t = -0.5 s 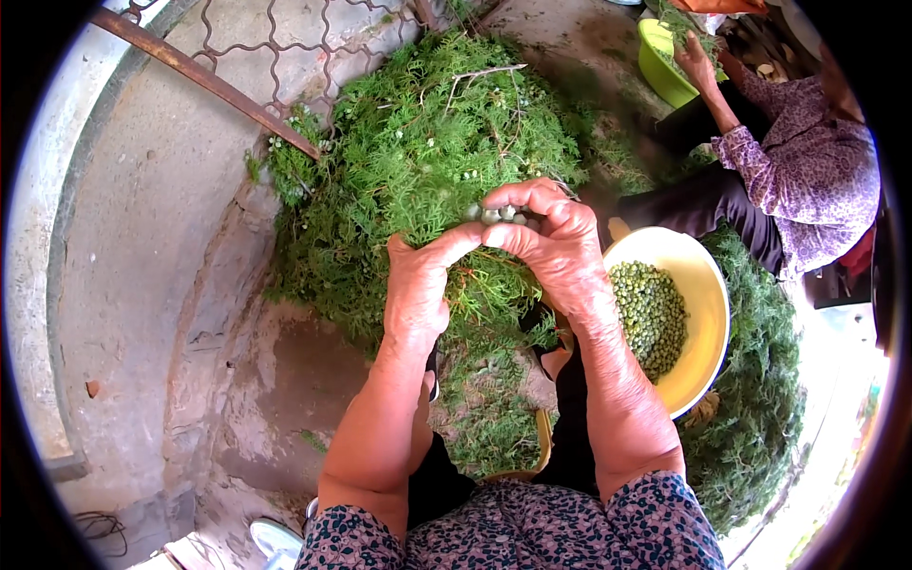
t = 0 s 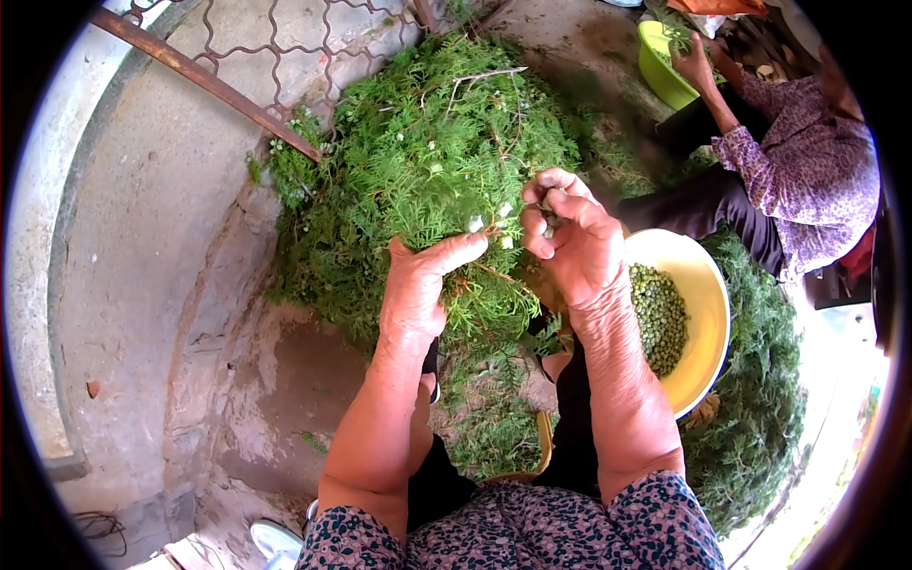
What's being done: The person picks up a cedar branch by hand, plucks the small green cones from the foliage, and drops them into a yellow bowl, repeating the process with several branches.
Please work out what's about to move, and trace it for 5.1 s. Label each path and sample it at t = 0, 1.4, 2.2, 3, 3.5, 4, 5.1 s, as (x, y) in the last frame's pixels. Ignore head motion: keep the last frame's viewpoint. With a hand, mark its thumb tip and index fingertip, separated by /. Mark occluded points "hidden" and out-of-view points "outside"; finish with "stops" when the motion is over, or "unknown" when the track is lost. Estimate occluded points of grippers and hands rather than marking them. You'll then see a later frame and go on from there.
leafy cedar branch: (467, 256) (468, 258) (474, 257) (472, 245) (450, 245) (446, 232) (451, 231)
left hand: (476, 241)/(471, 217) (476, 235)/(467, 217) (480, 237)/(472, 210) (467, 227)/(458, 209) (383, 185)/(408, 198) (431, 212)/(427, 196) (475, 220)/(471, 203)
right hand: (565, 178)/(546, 182) (546, 187)/(536, 185) (506, 218)/(494, 207) (523, 203)/(522, 199) (626, 212)/(622, 203) (681, 338)/(681, 335) (504, 212)/(503, 194)

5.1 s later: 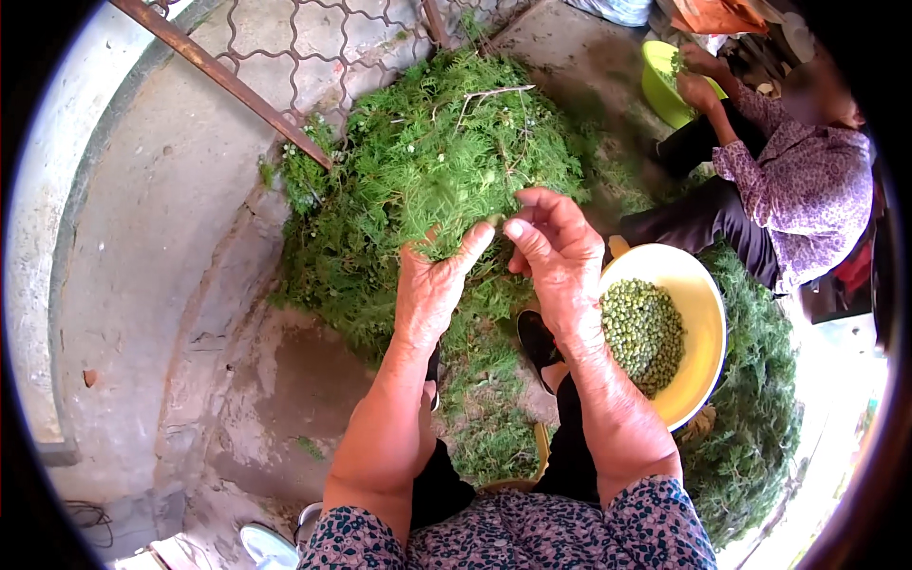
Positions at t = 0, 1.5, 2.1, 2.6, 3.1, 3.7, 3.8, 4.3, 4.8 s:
leafy cedar branch: (463, 235) (476, 262) (489, 268) (496, 272) (505, 289) (493, 284) (495, 282) (490, 286) (452, 272)
left hand: (486, 226)/(482, 210) (490, 254)/(474, 220) (482, 230)/(477, 247) (496, 239)/(491, 256) (507, 266)/(494, 274) (488, 241)/(485, 252) (485, 241)/(480, 252) (495, 239)/(495, 236) (386, 199)/(414, 212)
right hand: (513, 219)/(513, 202) (497, 242)/(501, 233) (517, 215)/(516, 208) (547, 200)/(550, 203) (519, 219)/(506, 218) (593, 178)/(574, 177) (574, 190)/(555, 188) (514, 209)/(509, 219) (644, 281)/(636, 279)

